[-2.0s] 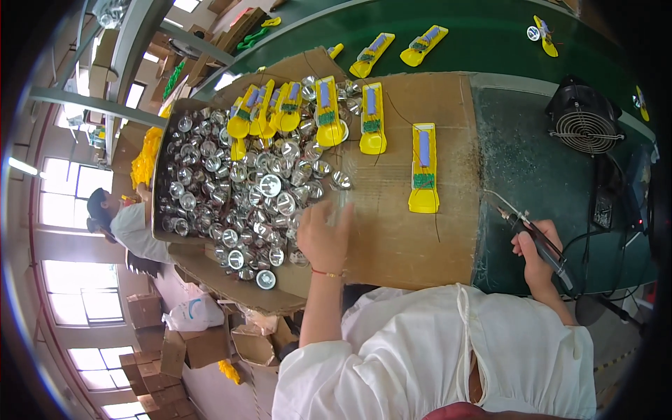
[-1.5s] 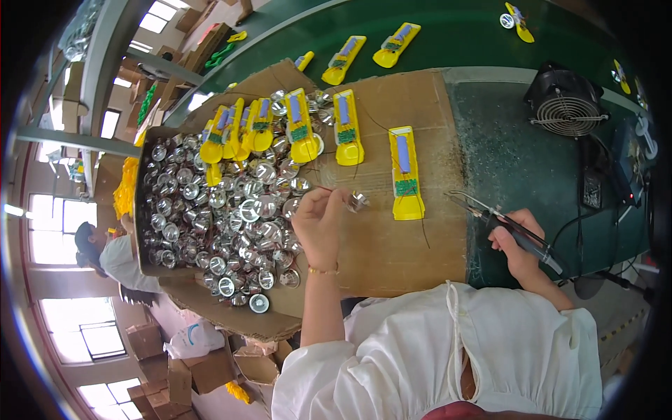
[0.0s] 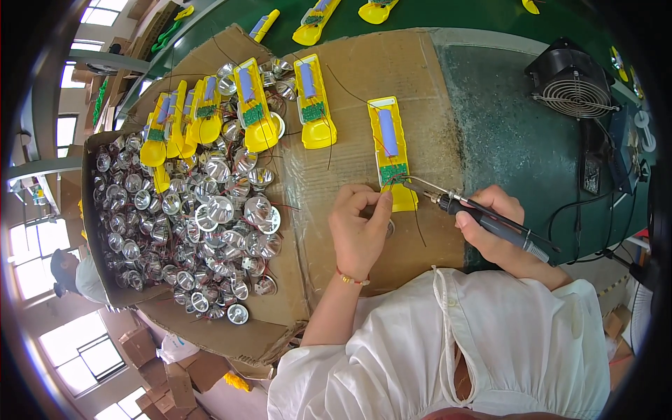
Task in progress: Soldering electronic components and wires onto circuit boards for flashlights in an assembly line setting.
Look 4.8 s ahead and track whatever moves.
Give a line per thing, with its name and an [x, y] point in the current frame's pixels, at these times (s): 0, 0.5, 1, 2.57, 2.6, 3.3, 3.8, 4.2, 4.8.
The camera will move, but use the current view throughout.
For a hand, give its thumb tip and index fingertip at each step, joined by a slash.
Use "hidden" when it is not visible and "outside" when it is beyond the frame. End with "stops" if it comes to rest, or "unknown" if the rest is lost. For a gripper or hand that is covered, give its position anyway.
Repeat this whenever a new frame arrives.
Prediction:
soldering iron with solder feeder: [491, 223] [498, 223] [488, 213] [526, 203] [527, 202] [538, 204] [530, 200] [534, 200] [540, 189]
yellow flashlight housing with circuit board: [391, 154] [391, 154] [391, 154] [391, 154] [391, 154] [391, 154] [391, 126] [408, 117] [404, 122]
silver reflector cup with wires: [388, 228] [388, 226] [389, 227] [410, 207] stops
left hand: [387, 193]/[382, 198] [385, 192]/[383, 198] [383, 192]/[380, 198] [161, 6]/outside [135, 11]/[136, 0] [387, 137]/[344, 82] [395, 144]/[377, 99] [408, 136]/[389, 86] [94, 170]/[101, 166]
right hand: [460, 213]/[469, 208] [467, 212]/[474, 207] [455, 203]/[461, 198] [519, 196]/[522, 193] [517, 195]/[521, 192] [520, 185]/[521, 185] [513, 183]/[514, 182] [518, 186]/[519, 184] [525, 174]/[523, 177]

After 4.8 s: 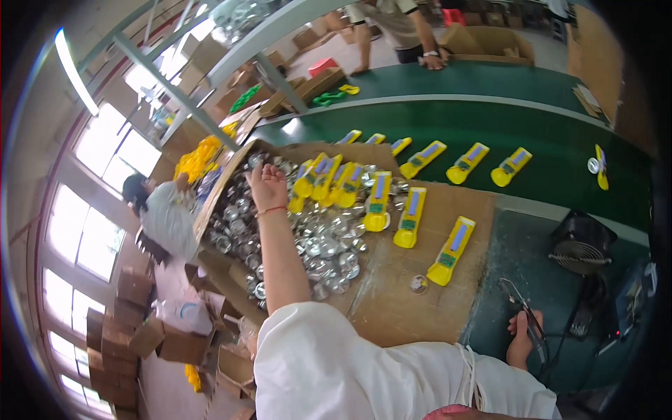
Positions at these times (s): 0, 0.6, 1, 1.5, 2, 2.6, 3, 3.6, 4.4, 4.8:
left hand: [252, 165]/[258, 167] [365, 188]/[351, 174] [402, 216]/[385, 195] [414, 228]/[402, 206] [446, 263]/[445, 228] [449, 271]/[446, 229] [450, 269]/[436, 229] [445, 259]/[440, 228] stops
right hand: [522, 308]/[521, 311] [515, 313]/[516, 315] [514, 315]/[515, 316] stops

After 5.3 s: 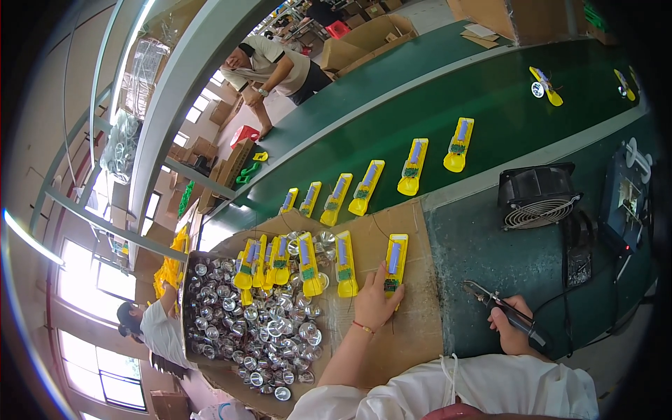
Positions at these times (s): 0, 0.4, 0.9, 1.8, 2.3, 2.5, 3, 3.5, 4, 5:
yellow flashlight housing with circuit board: [395, 270] [395, 272] [413, 167] [457, 114] [461, 113] [461, 113] [477, 119] stops
yellow flashlight housing with circuit board: [459, 145] [459, 145] [459, 145] [459, 145] [459, 145] [480, 131] [488, 140] [472, 157] [472, 155] [394, 255]
yellow flashlight housing with circuit board: [413, 166] [413, 166] [413, 166] [413, 166] [413, 166] [413, 166] [413, 166] [435, 146] [438, 145] [362, 247]
silver reflector cup with wires: hidden hidden [404, 223] [439, 143] [445, 142] [446, 143] [468, 146] stops
left hand: [402, 286]/[383, 259] [403, 286]/[384, 261] [418, 189]/[399, 160] [482, 143]/[462, 129] [483, 149]/[469, 134] [484, 151]/[472, 138] [485, 166]/[477, 145] [465, 183]/[451, 168] [465, 180]/[449, 170] [400, 275]/[379, 273]

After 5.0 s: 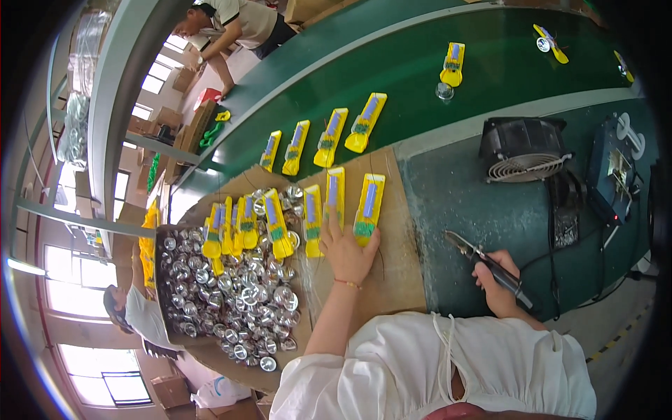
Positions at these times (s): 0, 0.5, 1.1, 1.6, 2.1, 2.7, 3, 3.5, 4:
soldering iron with solder feeder: [496, 271] [505, 264] [509, 256] [505, 255] [502, 266] stops
yellow flashlight housing with circuit board: [369, 209] [384, 254] stops
silver reflector cup with wires: hidden hidden hidden hidden hidden hidden hidden [358, 275] [305, 184]
left hand: [376, 230]/[354, 229] [379, 276]/[361, 276] [305, 271]/[301, 266] [162, 267]/[170, 269] [235, 142]/[240, 147] [311, 212]/[317, 217] [354, 246]/[358, 252] [356, 247]/[360, 253] [299, 147]/[304, 155]
right hand: [479, 263]/[483, 260] [490, 256]/[492, 253] [496, 250]/[497, 248] [492, 248]/[493, 247] [488, 257]/[491, 255] [484, 260]/[488, 257] stops

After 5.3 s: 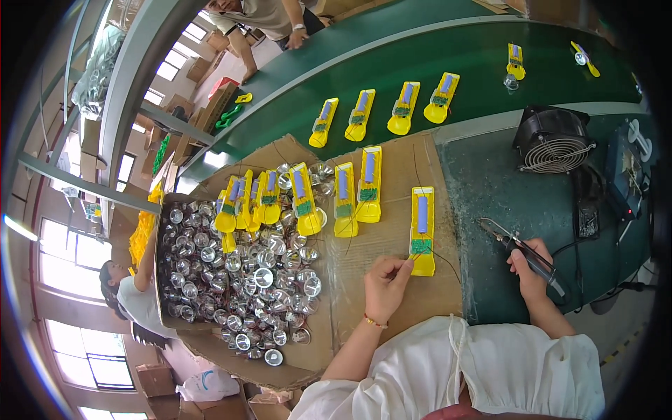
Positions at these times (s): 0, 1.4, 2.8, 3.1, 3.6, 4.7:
soldering iron with solder feeder: [530, 257] [496, 279] [496, 273] [497, 274] [497, 276] [491, 277]
right hand: [514, 250]/[518, 246] [468, 274]/[477, 270] stops

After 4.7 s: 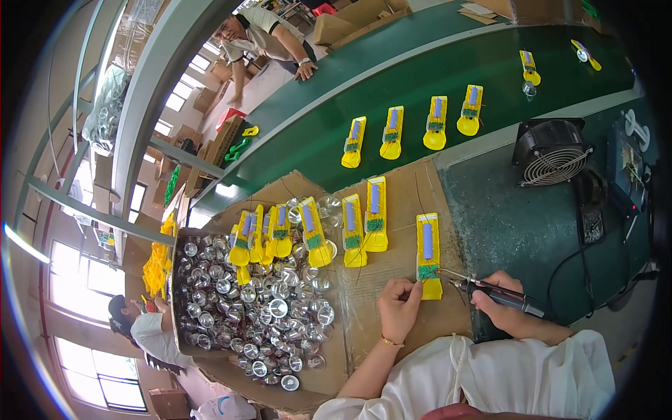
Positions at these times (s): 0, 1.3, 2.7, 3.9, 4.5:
soldering iron with solder feeder: [498, 294] [501, 294] [510, 294] [532, 292] [528, 288]
yellow flashlight housing with circuit board: [428, 256] [428, 256] [428, 256] [340, 136] [336, 142]
yellow flashlight housing with circuit board: [354, 142] [354, 142] [354, 142] [354, 142] [388, 114]
left hand: [419, 283]/[415, 287] [421, 282]/[419, 286] [420, 279]/[417, 285] [332, 156]/[330, 158] [410, 137]/[400, 126]
right hand: [476, 293]/[481, 288] [474, 289]/[480, 286] [485, 289]/[490, 284] [513, 281]/[520, 270] [510, 286]/[521, 278]

